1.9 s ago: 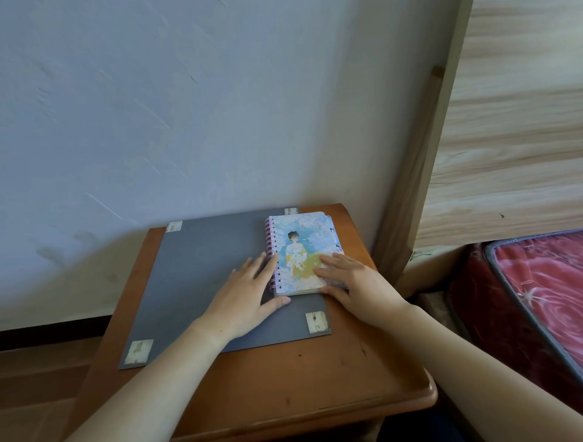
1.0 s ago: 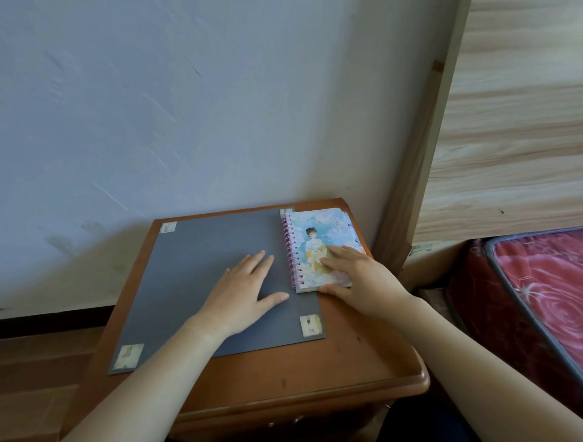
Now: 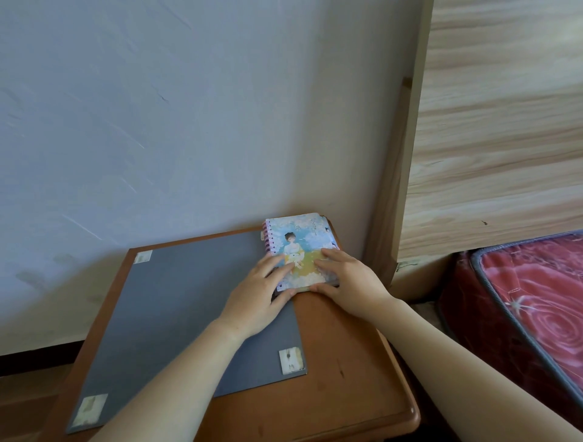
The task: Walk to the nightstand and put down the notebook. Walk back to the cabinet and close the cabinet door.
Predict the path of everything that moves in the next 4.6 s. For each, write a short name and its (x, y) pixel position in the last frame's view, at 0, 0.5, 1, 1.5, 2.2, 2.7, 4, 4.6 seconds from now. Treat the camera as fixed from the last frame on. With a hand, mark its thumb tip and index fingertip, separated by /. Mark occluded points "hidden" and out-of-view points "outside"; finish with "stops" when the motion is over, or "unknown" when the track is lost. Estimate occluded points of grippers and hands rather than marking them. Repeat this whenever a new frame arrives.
left hand: (294, 286)/(293, 259) (294, 286)/(291, 261) (294, 285)/(290, 260) (270, 256)/(271, 230) unknown
right hand: (309, 284)/(313, 257) (308, 282)/(311, 253) (309, 287)/(312, 262) (299, 253)/(305, 228) unknown

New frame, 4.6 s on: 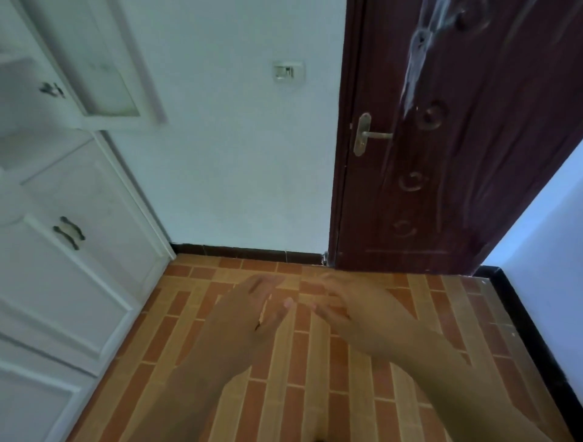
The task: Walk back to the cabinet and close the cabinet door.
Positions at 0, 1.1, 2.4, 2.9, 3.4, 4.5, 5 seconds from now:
white-framed glass cabinet door: (84, 55) (84, 55) (84, 55) outside outside outside outside
left hand: (292, 302)/(290, 275) (159, 106)/(162, 101) outside outside outside outside outside
right hand: (307, 304)/(301, 282) (175, 97)/(176, 95) outside outside outside outside outside

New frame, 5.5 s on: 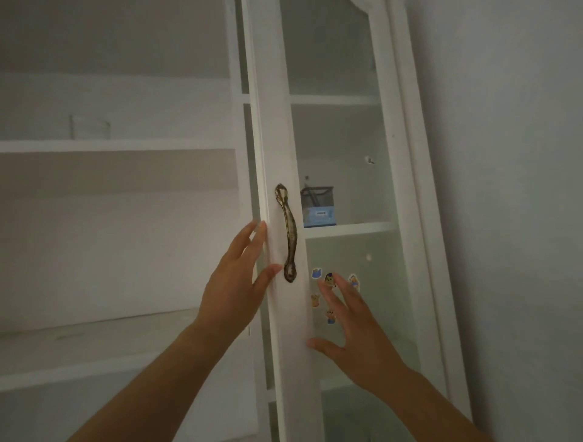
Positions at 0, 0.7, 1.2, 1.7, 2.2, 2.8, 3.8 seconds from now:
left hand: (281, 263)/(262, 217) (297, 319)/(269, 270) (299, 343)/(288, 287) (299, 333)/(286, 285) (299, 335)/(286, 288) (295, 351)/(284, 293) (292, 349)/(278, 288)
right hand: (305, 339)/(323, 279) (314, 334)/(322, 275) (330, 344)/(335, 282) (327, 344)/(333, 282) (319, 346)/(332, 281) (322, 351)/(330, 292) (321, 346)/(328, 291)

